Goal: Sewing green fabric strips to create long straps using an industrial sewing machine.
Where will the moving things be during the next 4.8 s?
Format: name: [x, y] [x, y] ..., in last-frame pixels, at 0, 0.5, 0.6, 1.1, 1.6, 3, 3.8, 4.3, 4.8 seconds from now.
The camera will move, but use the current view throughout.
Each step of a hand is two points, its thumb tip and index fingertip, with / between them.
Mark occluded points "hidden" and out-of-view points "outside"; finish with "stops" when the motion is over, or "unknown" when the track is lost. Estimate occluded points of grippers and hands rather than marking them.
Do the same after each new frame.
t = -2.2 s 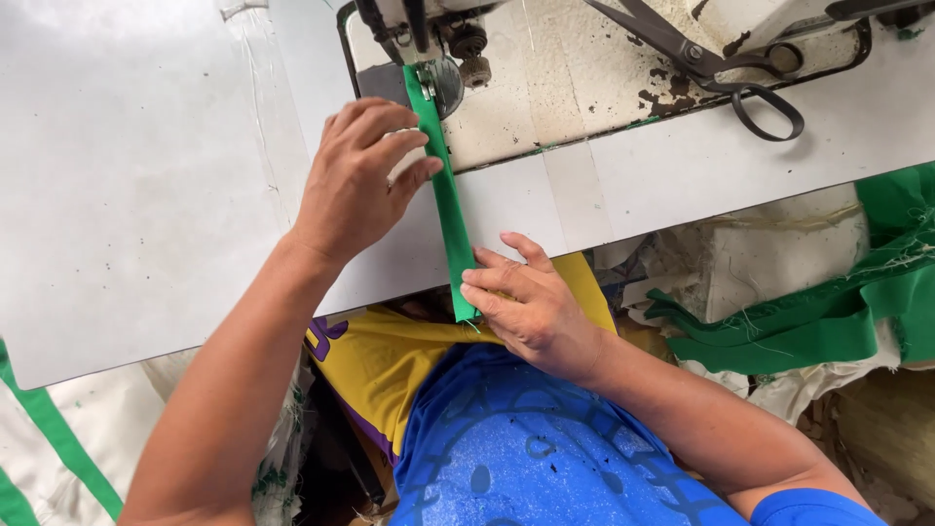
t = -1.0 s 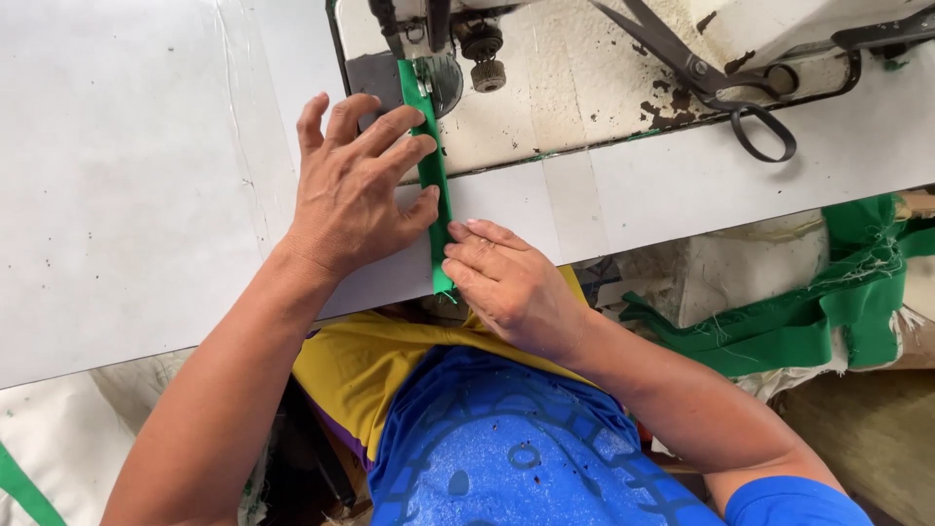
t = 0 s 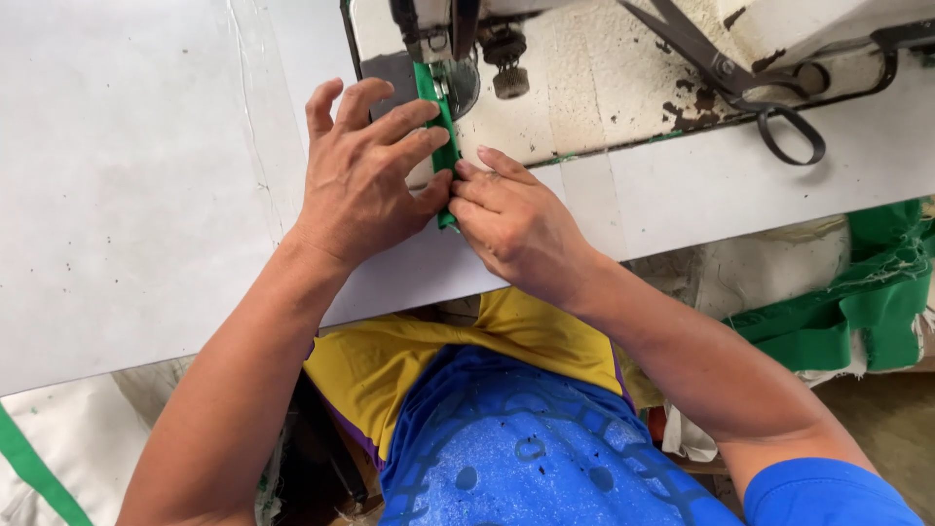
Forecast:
narrow folded green fabric strap: [441, 134] [430, 107] [427, 109] [422, 104] [420, 100] stops
left hand: [439, 165]/[438, 145] [444, 147]/[436, 143] [431, 156]/[432, 158] [435, 196]/[437, 181] [431, 193]/[439, 193] [436, 155]/[450, 150] [441, 191]/[447, 149] [445, 199]/[439, 170] [437, 200]/[448, 151]
right hand: [458, 200]/[457, 208] [476, 165]/[453, 172] [475, 167]/[451, 172] [461, 196]/[461, 191] [464, 164]/[456, 146] [464, 176]/[480, 189] [473, 176]/[479, 175] [483, 159]/[476, 177] [467, 197]/[460, 185]

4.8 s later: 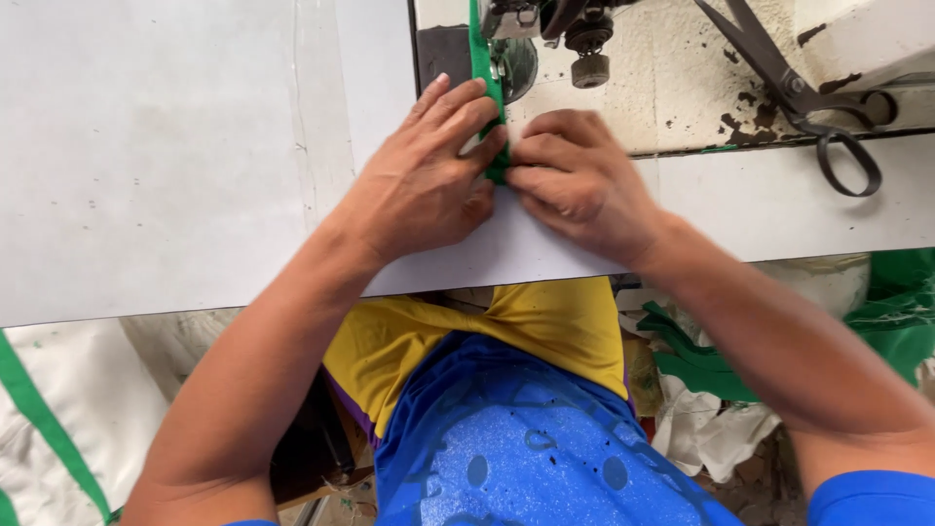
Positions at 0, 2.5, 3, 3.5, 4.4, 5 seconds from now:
narrow folded green fabric strap: [484, 73] outside stops
wide green fabric strip: hidden [813, 366] [907, 352] [676, 328] [519, 414] [453, 439]
left hand: [481, 186]/[500, 137] [334, 97]/[347, 82] [685, 427]/[719, 341] [337, 323]/[334, 300] [527, 492]/[508, 446] [453, 426]/[457, 393]
right hand: [512, 187]/[507, 173] [838, 379]/[859, 420] [843, 360]/[807, 350] [830, 338]/[803, 316] [592, 483]/[518, 381] [439, 478]/[440, 449]

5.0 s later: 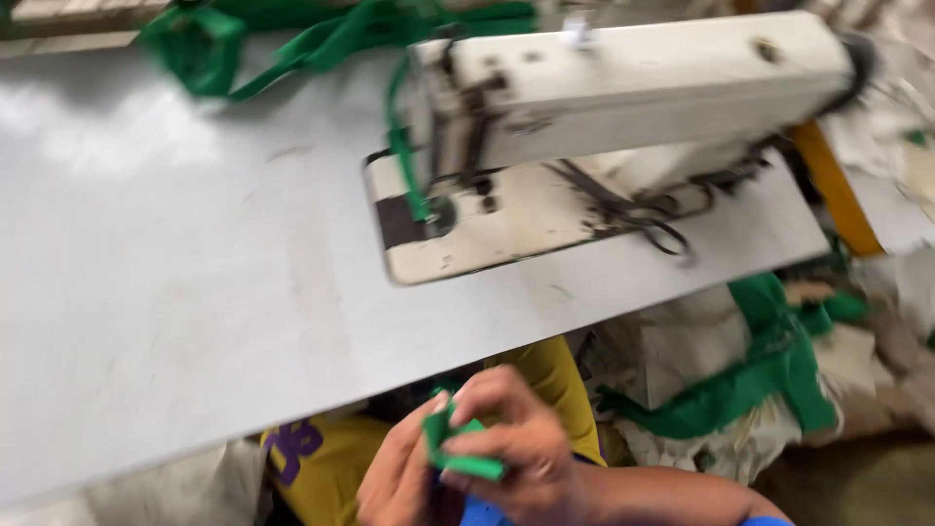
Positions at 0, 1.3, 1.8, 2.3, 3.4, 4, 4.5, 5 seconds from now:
wide green fabric strip: [456, 443] hidden [563, 376] [595, 452] [605, 387] [598, 396] [589, 393] [601, 397]
right hand: [449, 473]/[446, 452] [652, 392]/[623, 343] [571, 398]/[552, 379] [644, 475]/[599, 461] [606, 393]/[601, 380] [626, 420]/[602, 396] [609, 416]/[590, 403] [606, 417]/[605, 404]

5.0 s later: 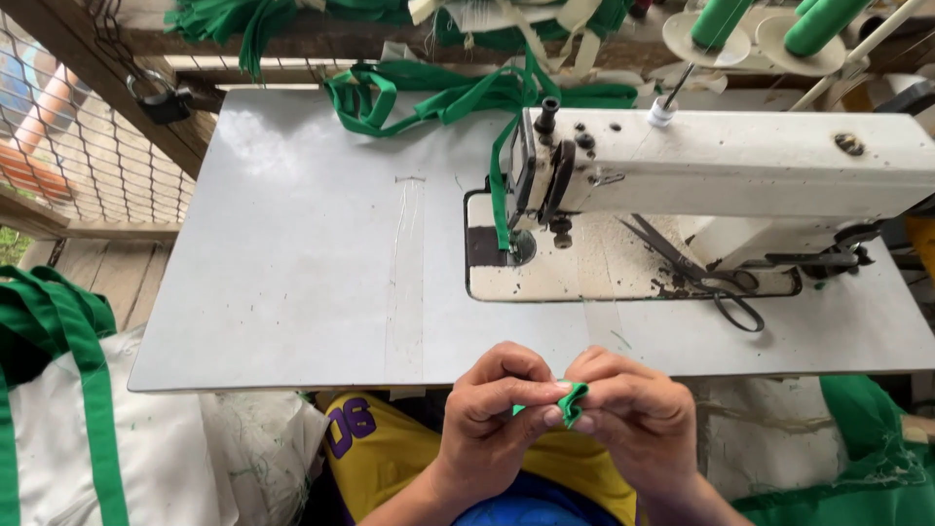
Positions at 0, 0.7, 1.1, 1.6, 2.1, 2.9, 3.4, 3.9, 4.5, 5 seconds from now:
wide green fabric strip: [571, 405] [558, 365] [550, 349] [546, 342] [540, 341] [534, 355] [514, 390] [506, 377] [533, 438] [493, 394]
left hand: [562, 410]/[567, 394] [541, 361]/[531, 363] [546, 352]/[543, 354] [537, 346]/[539, 356] [528, 346]/[537, 342] [510, 374]/[534, 337] [545, 393]/[547, 376] [504, 334]/[499, 336] [536, 389]/[546, 387] [478, 333]/[479, 335]
right hand: [573, 422]/[575, 413] [587, 363]/[592, 360] [562, 356]/[569, 361] [550, 350]/[555, 353] [545, 347]/[552, 351] [540, 358]/[536, 345] [550, 387]/[542, 376] [490, 402]/[508, 395] [551, 399]/[546, 420] [502, 366]/[513, 381]

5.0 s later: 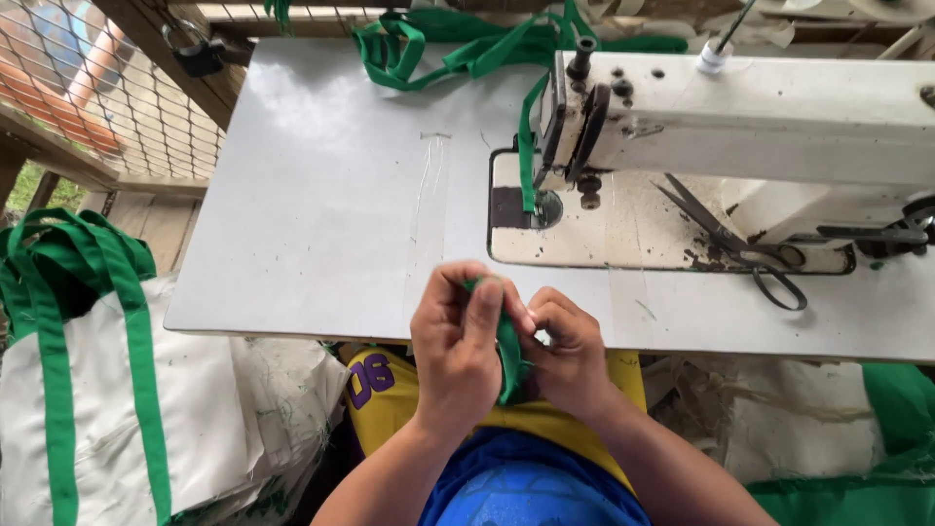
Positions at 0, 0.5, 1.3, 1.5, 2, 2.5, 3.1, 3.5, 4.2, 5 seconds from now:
wide green fabric strip: [505, 351] [513, 331] [502, 364] [505, 368] [509, 353] [506, 337] [504, 337] [509, 336] [536, 330] [529, 328]
left hand: [492, 286]/[492, 289] [481, 264]/[489, 261] [479, 278]/[486, 273] [480, 277]/[486, 273] [485, 277]/[483, 275] [497, 277]/[492, 259] [510, 315]/[507, 270] [502, 285]/[512, 247] [553, 276]/[558, 243] [538, 254]/[547, 232]
right hand: [517, 326]/[528, 341] [499, 344]/[521, 340] [505, 340]/[512, 343] [511, 343]/[504, 347] [506, 331]/[510, 325] [507, 332]/[507, 325] [512, 332]/[522, 328] [514, 332]/[521, 326] [551, 338]/[542, 327] [546, 301]/[539, 297]

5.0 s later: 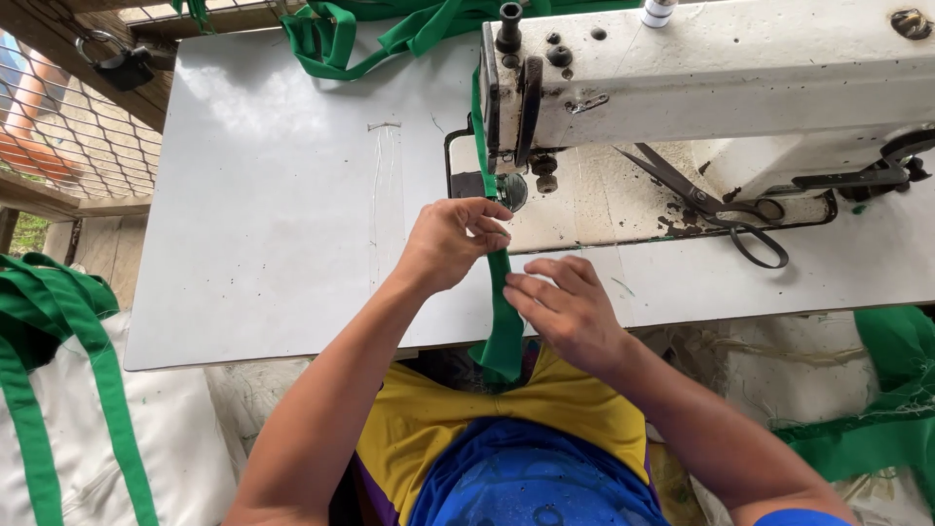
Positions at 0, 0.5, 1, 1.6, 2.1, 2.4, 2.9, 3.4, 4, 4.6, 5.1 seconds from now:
wide green fabric strip: [503, 321] [512, 310] [513, 300] [513, 300] [510, 293] [510, 296] [508, 297] [508, 353] [478, 329] [508, 393] [519, 391]
left hand: [504, 243]/[511, 219] [504, 222]/[496, 219] [500, 220]/[492, 205] [499, 214]/[495, 200] [496, 205]/[490, 187] [498, 205]/[490, 189] [471, 219]/[476, 200] [504, 419]/[496, 383] [452, 388]/[451, 366] [520, 486]/[525, 499] [528, 482]/[518, 490]
right hand: [513, 295]/[506, 291] [507, 264]/[505, 260] [508, 245]/[503, 238] [508, 244]/[506, 237] [520, 233]/[503, 230] [511, 234]/[502, 230] [532, 372]/[528, 366] [493, 452]/[516, 459] [552, 411]/[552, 393] [530, 481]/[533, 489] [538, 474]/[546, 492]

